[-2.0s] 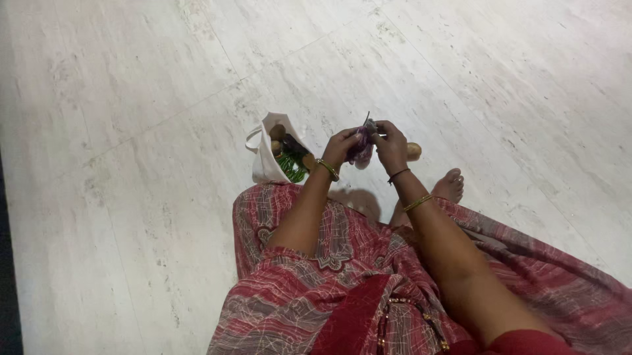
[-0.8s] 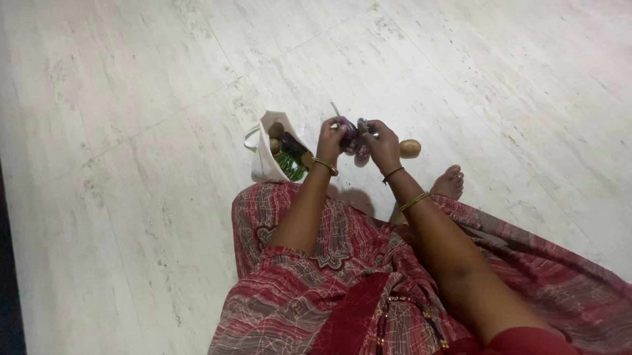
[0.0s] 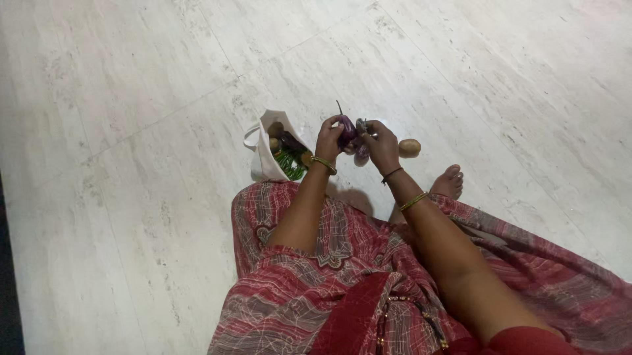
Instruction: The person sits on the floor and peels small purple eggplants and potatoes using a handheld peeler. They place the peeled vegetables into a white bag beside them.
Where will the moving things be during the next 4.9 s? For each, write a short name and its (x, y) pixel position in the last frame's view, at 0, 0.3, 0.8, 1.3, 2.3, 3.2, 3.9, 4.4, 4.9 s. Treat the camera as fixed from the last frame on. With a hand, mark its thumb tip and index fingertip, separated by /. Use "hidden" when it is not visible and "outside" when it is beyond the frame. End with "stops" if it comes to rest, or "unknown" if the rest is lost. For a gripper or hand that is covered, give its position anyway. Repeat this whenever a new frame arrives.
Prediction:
small purple eggplant: (347, 131) (354, 142) (343, 134) (357, 145) (336, 139) (347, 144) (339, 142) (343, 146) (349, 146)
small grey peeler: (361, 127) (361, 129) (352, 134) (368, 127) (344, 140) (352, 137) (346, 140) (349, 138) (358, 134)
left hand: (341, 126)/(342, 117) (355, 133)/(357, 129) (344, 123)/(341, 119) (358, 133)/(362, 133) (336, 122)/(331, 130) (345, 129)/(343, 137) (331, 124)/(342, 136) (338, 123)/(339, 134) (348, 127)/(351, 143)
right hand: (364, 134)/(364, 128) (365, 135)/(365, 127) (356, 139)/(356, 132) (369, 132)/(372, 123) (345, 145)/(346, 138) (355, 143)/(354, 135) (350, 144)/(351, 136) (351, 143)/(353, 137) (359, 140)/(361, 132)

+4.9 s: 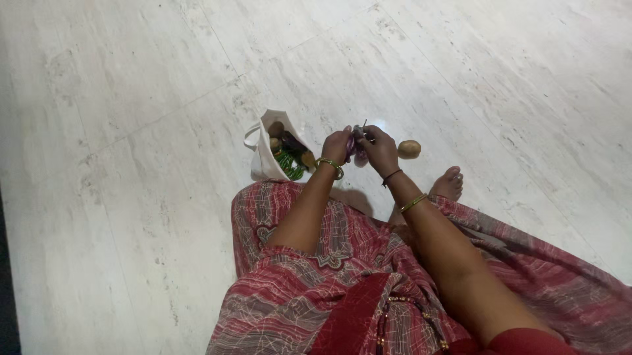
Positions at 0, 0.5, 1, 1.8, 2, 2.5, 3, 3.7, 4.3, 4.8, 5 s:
small grey peeler: (358, 132) (352, 137) (355, 136) (353, 134) (356, 132) (350, 138) (346, 137) (359, 130) (359, 131) (344, 138) (352, 133)
left hand: (348, 125)/(352, 141) (343, 123)/(344, 138) (347, 124)/(349, 139) (342, 124)/(347, 137) (348, 123)/(349, 139) (344, 126)/(342, 133) (339, 119)/(332, 129) (352, 124)/(347, 134) (342, 124)/(348, 135) (333, 120)/(331, 129) (339, 121)/(344, 136)
right hand: (360, 138)/(362, 130) (354, 141)/(354, 134) (356, 142)/(357, 134) (355, 139)/(356, 132) (357, 138)/(359, 131) (352, 143)/(354, 135) (348, 144)/(349, 137) (358, 137)/(362, 131) (358, 137)/(361, 130) (346, 143)/(348, 139) (354, 138)/(357, 132)

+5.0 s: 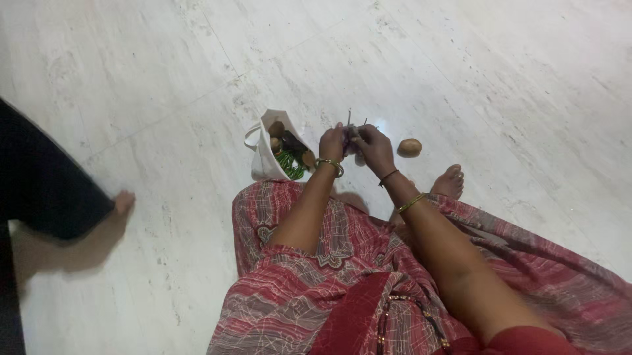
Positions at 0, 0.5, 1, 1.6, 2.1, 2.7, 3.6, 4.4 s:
small purple eggplant: (347, 140) (343, 134) (360, 141) (348, 131) (345, 131) (340, 119) (348, 110) (350, 122)
small grey peeler: (353, 133) (352, 132) (371, 122) (360, 129) (357, 129) (390, 113) (394, 115) (386, 113)
left hand: (339, 122)/(344, 136) (341, 123)/(337, 131) (358, 131)/(359, 138) (341, 123)/(346, 124) (337, 124)/(341, 120) (344, 117)/(338, 114) (347, 113)/(340, 101) (279, 139)/(262, 127)
right hand: (354, 138)/(357, 132) (353, 137)/(357, 133) (370, 128)/(373, 122) (361, 135)/(362, 128) (358, 137)/(359, 131) (389, 117)/(393, 113) (392, 118)/(397, 114) (383, 118)/(387, 113)

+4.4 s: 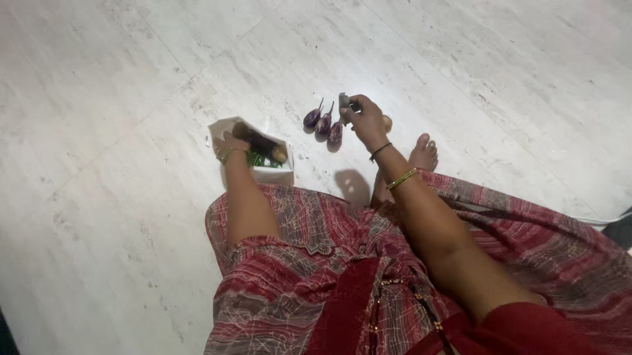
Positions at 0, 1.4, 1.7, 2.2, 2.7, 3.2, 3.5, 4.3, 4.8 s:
small grey peeler: (345, 104) (334, 110) (314, 115) (327, 108) (331, 106) (325, 109) (316, 119) (318, 121) (321, 115)
light brown potato: hidden (259, 123) (295, 114) (316, 124) (318, 126) (311, 125) (299, 123) stops
left hand: (245, 144)/(226, 134) (269, 126)/(258, 132) (295, 115)/(290, 108) (318, 127)/(312, 119) (323, 127)/(316, 117) (317, 126)/(312, 115) (307, 120)/(297, 113) (310, 122)/(306, 115) (313, 123)/(302, 109)
right hand: (342, 110)/(346, 103) (333, 116)/(337, 110) (316, 123)/(317, 114) (328, 113)/(330, 105) (333, 111)/(334, 104) (327, 115)/(328, 108) (319, 124)/(321, 117) (321, 125)/(323, 117) (324, 121)/(325, 114)

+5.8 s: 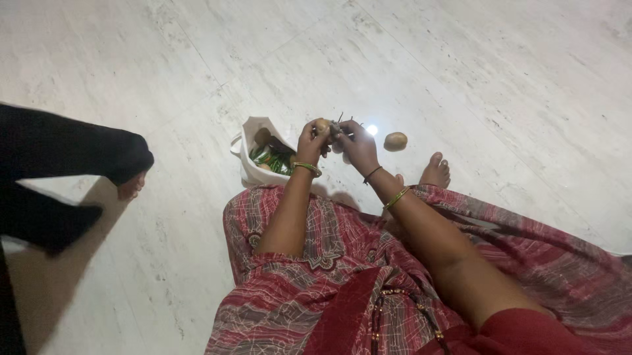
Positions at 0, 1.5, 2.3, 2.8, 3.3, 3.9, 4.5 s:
small grey peeler: (335, 129) (343, 126) (353, 119) (341, 126) (336, 125) (344, 119) (346, 118)
light brown potato: (323, 128) (332, 134) (341, 134) (329, 128) (324, 123) (334, 130) (339, 135)
left hand: (327, 129)/(324, 121) (327, 129)/(326, 126) (338, 132)/(338, 123) (333, 131)/(329, 123) (327, 125)/(322, 114) (335, 128)/(334, 120) (337, 133)/(338, 123)
right hand: (338, 134)/(338, 127) (344, 128)/(346, 123) (355, 125)/(356, 117) (344, 128)/(344, 122) (339, 130)/(340, 122) (348, 126)/(347, 119) (350, 124)/(350, 115)

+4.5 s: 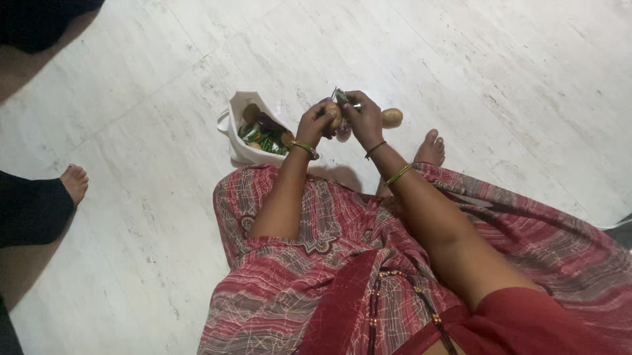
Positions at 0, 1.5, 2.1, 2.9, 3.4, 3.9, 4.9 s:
small grey peeler: (341, 98) (343, 99) (339, 101) (338, 103) (323, 113) (335, 104) (327, 111)
light brown potato: (333, 115) (331, 114) (330, 115) (328, 117) (313, 110) (326, 114) (317, 108)
left hand: (331, 113)/(332, 103) (332, 113)/(331, 101) (327, 112)/(328, 104) (329, 114)/(330, 104) (313, 107)/(312, 104) (328, 113)/(324, 102) (317, 108)/(311, 103)
right hand: (345, 104)/(345, 94) (346, 105)/(345, 96) (342, 107)/(341, 97) (343, 110)/(343, 102) (328, 120)/(327, 110) (340, 112)/(341, 103) (332, 117)/(330, 108)

